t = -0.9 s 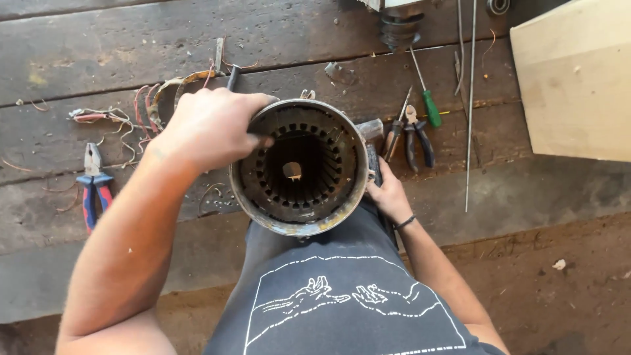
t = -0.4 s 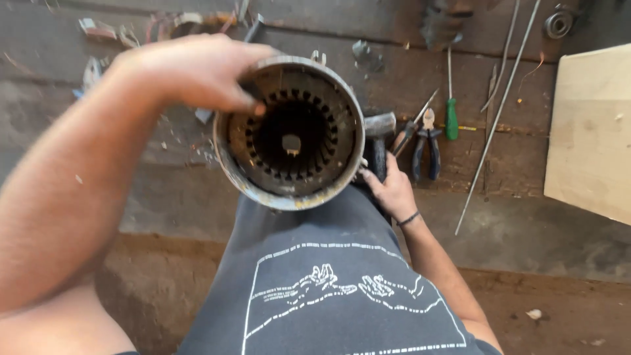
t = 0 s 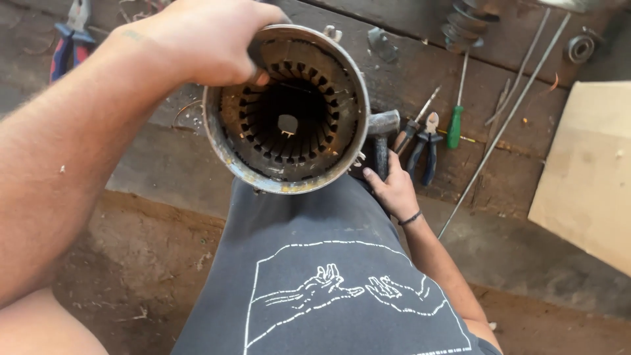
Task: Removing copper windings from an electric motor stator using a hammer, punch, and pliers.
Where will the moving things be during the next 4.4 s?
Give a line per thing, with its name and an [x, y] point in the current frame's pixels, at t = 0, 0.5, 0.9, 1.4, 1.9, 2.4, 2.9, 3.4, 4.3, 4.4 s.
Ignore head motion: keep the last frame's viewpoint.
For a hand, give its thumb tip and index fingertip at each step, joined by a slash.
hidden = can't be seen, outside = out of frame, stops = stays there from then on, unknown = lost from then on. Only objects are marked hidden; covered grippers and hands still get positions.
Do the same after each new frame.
cylindrical metal motor stator housing: [286, 111] [285, 104] [288, 106] [286, 102] [287, 97] [284, 67] [301, 72] [294, 67] [259, 116] [263, 116]
left hand: [259, 80]/[275, 46] [287, 66]/[282, 44] [286, 67]/[274, 42] [285, 62]/[299, 28] [287, 58]/[296, 22] [219, 109]/[207, 31] [211, 91]/[226, 45] [215, 52]/[228, 40] [261, 179]/[264, 138] [298, 192]/[276, 158]
right hand: [367, 168]/[383, 146] [364, 164]/[385, 146] [366, 161]/[382, 146] [369, 168]/[392, 140] [374, 161]/[389, 142] [306, 175]/[376, 86] [319, 161]/[362, 119] [353, 156]/[372, 126] [313, 198]/[341, 138] [297, 205]/[314, 148]

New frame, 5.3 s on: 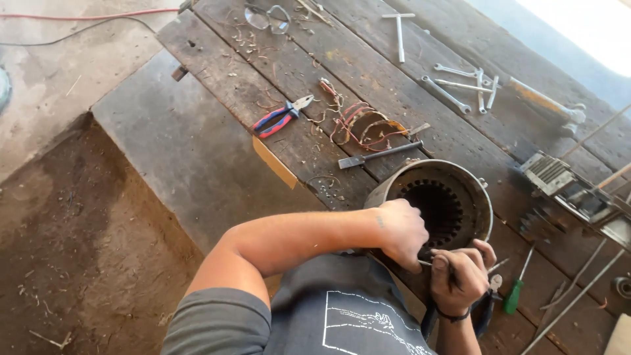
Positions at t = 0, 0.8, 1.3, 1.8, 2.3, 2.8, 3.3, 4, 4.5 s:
cylindrical metal motor stator housing: [432, 210] [448, 197] [455, 177] [435, 191] [431, 192] [434, 190] [439, 176] [473, 188] [459, 209]
left hand: [423, 273]/[405, 250] [441, 258]/[433, 224] [421, 186]/[426, 193] [414, 181]/[415, 203] [409, 181]/[414, 205] [414, 177]/[418, 201] [404, 177]/[415, 157] [423, 191]/[434, 192] [384, 208]/[382, 180]
right hand: [440, 257]/[434, 260] [447, 253]/[440, 249] [451, 249]/[443, 245] [442, 258]/[435, 248] [439, 263]/[433, 251] [443, 260]/[436, 249] [441, 253]/[435, 245] [449, 249]/[442, 241] [451, 265]/[447, 260]

